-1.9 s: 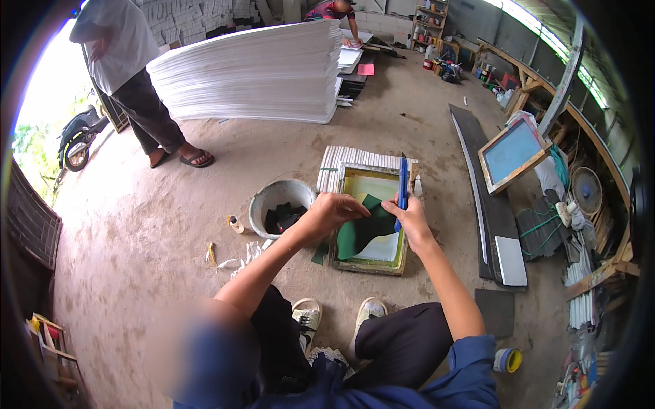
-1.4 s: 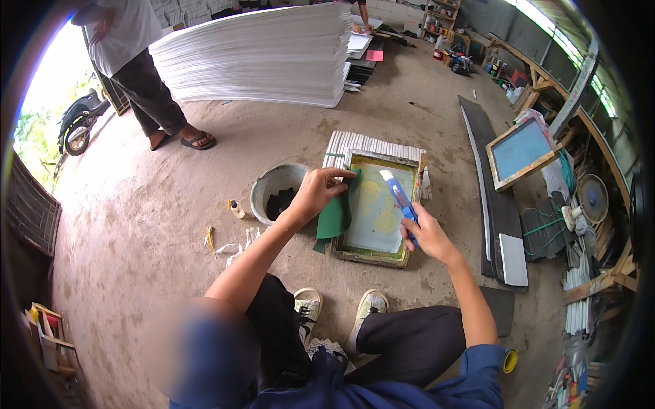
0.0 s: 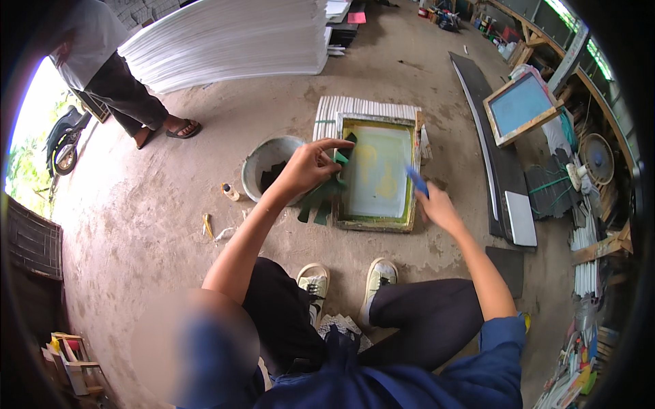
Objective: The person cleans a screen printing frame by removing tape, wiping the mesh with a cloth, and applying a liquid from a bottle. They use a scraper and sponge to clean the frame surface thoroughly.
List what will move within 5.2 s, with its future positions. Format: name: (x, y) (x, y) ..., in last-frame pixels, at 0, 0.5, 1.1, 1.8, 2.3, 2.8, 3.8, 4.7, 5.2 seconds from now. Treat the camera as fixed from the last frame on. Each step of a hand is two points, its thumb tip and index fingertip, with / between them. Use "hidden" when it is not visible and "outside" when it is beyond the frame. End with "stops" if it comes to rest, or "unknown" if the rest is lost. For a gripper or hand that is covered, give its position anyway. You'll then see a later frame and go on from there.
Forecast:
blue utility knife: (418, 182) (387, 166) (377, 160) (395, 142) (368, 163) (359, 183) (350, 212) (347, 239) (347, 239)
large green cloth: (330, 181) (353, 204) (360, 215) (347, 194) (339, 178) (335, 181) (294, 174) (287, 179) (287, 179)
small green cloth piece: hidden hidden hidden (347, 234) (347, 234) (347, 234) (347, 234) (348, 205) (415, 181)
left hand: (336, 169)/(349, 146) (349, 195)/(362, 172) (364, 185)/(356, 170) (353, 169)/(360, 159) (339, 162)/(349, 142) (321, 168)/(338, 159) (292, 155)/(296, 149) (343, 209)/(348, 199) (334, 225)/(328, 213)
right hand: (416, 196)/(423, 196) (384, 193)/(390, 186) (370, 195)/(375, 181) (392, 163)/(396, 163) (388, 177)/(394, 173) (377, 196)/(381, 194) (359, 221)/(364, 218) (345, 210)/(345, 202) (415, 178)/(418, 176)

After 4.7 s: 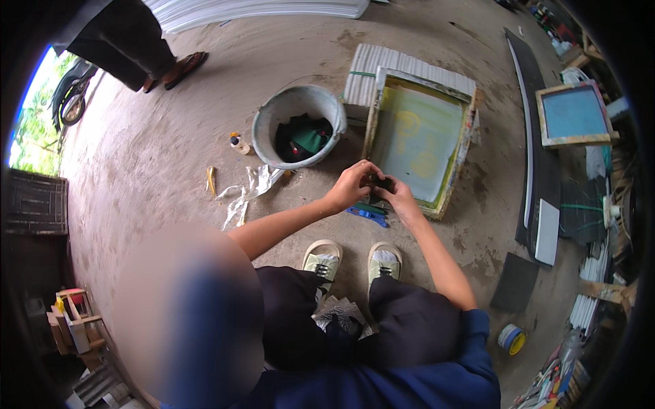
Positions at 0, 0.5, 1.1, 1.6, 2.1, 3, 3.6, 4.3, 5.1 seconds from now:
small green cloth piece: (379, 185) (457, 167) (408, 149) (419, 107) (415, 100) (407, 155) (420, 171) (435, 190) (411, 206)
gray bucket: (299, 127) (299, 127) (299, 127) (299, 127) (299, 127) (303, 101) (305, 94) stops
left hand: (372, 189)/(379, 178) (356, 198)/(352, 183) (354, 196)/(348, 184) (354, 198)/(346, 185) (357, 198)/(349, 186) (320, 139)/(324, 121) (369, 184)/(356, 159) (357, 202)/(353, 172) (357, 201)/(352, 173)
right hand: (373, 189)/(374, 177) (458, 163)/(461, 161) (401, 167)/(404, 147) (419, 123)/(418, 104) (416, 118)/(412, 98) (415, 161)/(406, 154) (410, 180)/(401, 167) (424, 204)/(432, 189) (411, 208)/(411, 205)

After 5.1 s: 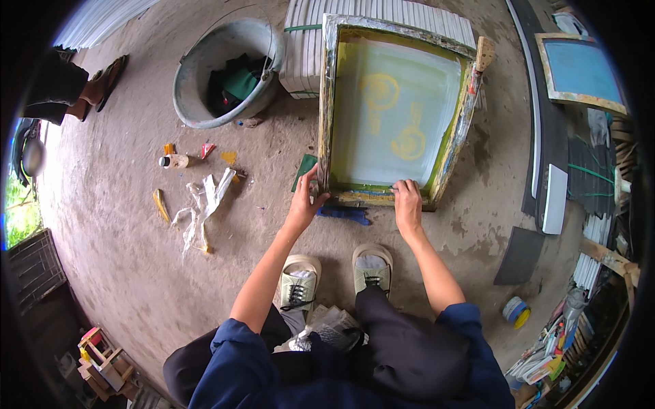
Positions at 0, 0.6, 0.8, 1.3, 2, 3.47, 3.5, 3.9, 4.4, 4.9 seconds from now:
small green cloth piece: (397, 189) (306, 179) (307, 166) (300, 189) (286, 194) (359, 198) stops
small plastic bottle: (177, 162) (177, 162) (177, 162) (177, 162) (177, 163) (400, 322) (400, 343) (380, 277) (339, 247) (345, 235)
black bottle cap: (164, 162) (164, 162) (164, 162) (164, 162) (172, 158) (463, 330) (465, 340) (452, 375) (392, 328) (391, 335)
left hand: (328, 194)/(313, 162) (299, 190)/(296, 170) (272, 174)/(277, 155) (302, 185)/(301, 180) (187, 160)/(165, 155) (427, 343)/(404, 317) (430, 362)/(408, 338) (401, 313)/(391, 277) (355, 273)/(346, 248) (353, 264)/(349, 234)
right hand: (398, 190)/(397, 187) (319, 156)/(318, 151) (322, 150)/(319, 139) (312, 172)/(314, 160) (290, 189)/(300, 182) (428, 322)/(456, 273) (427, 336)/(456, 283) (382, 390)/(451, 285) (372, 309)/(387, 266) (370, 309)/(382, 271)

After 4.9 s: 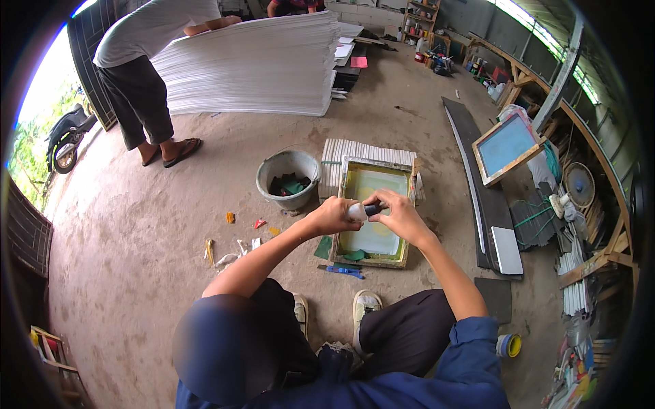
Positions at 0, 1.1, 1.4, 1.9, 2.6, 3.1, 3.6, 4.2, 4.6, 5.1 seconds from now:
small green cloth piece: (354, 256) (354, 256) (354, 256) (356, 263) (382, 219) (383, 217) (372, 214) (369, 214) (359, 208) (346, 241)
small plastic bottle: (355, 213) (283, 260) (284, 257) (326, 241) (366, 223) (372, 217) (361, 213) (313, 236) stops
black bottle cap: (372, 209) (314, 256) stops
left hand: (358, 226)/(356, 216) (296, 267)/(292, 262) (296, 265)/(292, 260) (336, 249)/(333, 245) (373, 234)/(365, 223) (376, 227)/(364, 219) (366, 222)/(358, 212) (321, 238)/(317, 231) (322, 232)/(317, 224) (345, 229)/(337, 209)
right hand: (366, 221)/(367, 203) (314, 262)/(313, 250) (318, 248)/(320, 238) (361, 259)/(371, 262) (381, 221)/(377, 217) (385, 217)/(379, 213) (377, 216)/(372, 214) (378, 215)/(375, 214) (361, 234)/(359, 217) (357, 262)/(349, 242)

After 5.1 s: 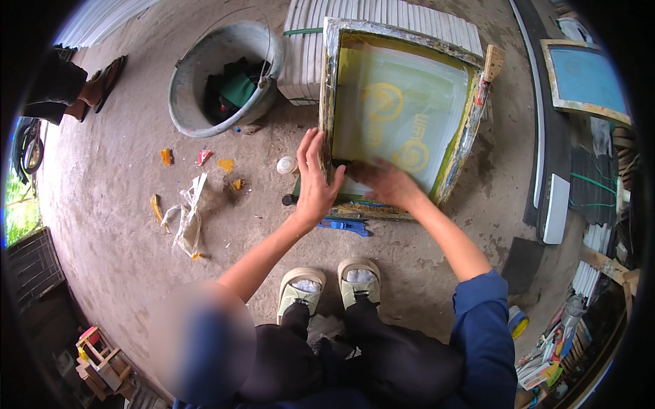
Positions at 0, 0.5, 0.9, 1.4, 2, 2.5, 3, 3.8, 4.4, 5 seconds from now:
small green cloth piece: (346, 168) (394, 150) (429, 113) (352, 151) (350, 153) (449, 120) (372, 165) (469, 134) (452, 120) (427, 136)
screen printing frame with yellow-green mesh: (399, 120) (405, 146) (403, 150) (408, 149) (403, 150) stops
left hand: (340, 163)/(322, 130) (337, 167)/(323, 143) (330, 171)/(323, 149) (332, 167)/(326, 147) (330, 170)/(322, 149) stops
right hand: (363, 199)/(351, 170) (376, 186)/(387, 154) (385, 147)/(408, 115) (356, 194)/(349, 156) (354, 187)/(352, 150) (392, 152)/(416, 120) (371, 196)/(382, 160) (415, 148)/(449, 131) (403, 143)/(430, 120) (410, 159)/(416, 134)

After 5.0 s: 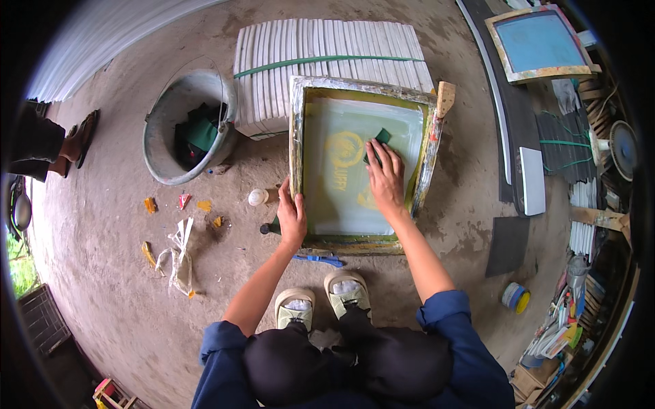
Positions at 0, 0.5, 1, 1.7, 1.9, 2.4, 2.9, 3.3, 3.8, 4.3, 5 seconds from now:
small green cloth piece: (379, 143) (392, 141) (403, 131) (388, 120) (313, 160) (325, 154) (327, 116) (395, 130) (339, 180) (368, 171) (315, 174)
right hand: (370, 168)/(369, 143) (394, 133)/(406, 131) (373, 149)/(394, 128) (362, 146)/(382, 120) (315, 193)/(311, 166) (333, 179)/(328, 161) (327, 145)/(326, 125) (366, 151)/(387, 127) (334, 210)/(335, 183) (351, 199)/(363, 170) (321, 202)/(316, 179)

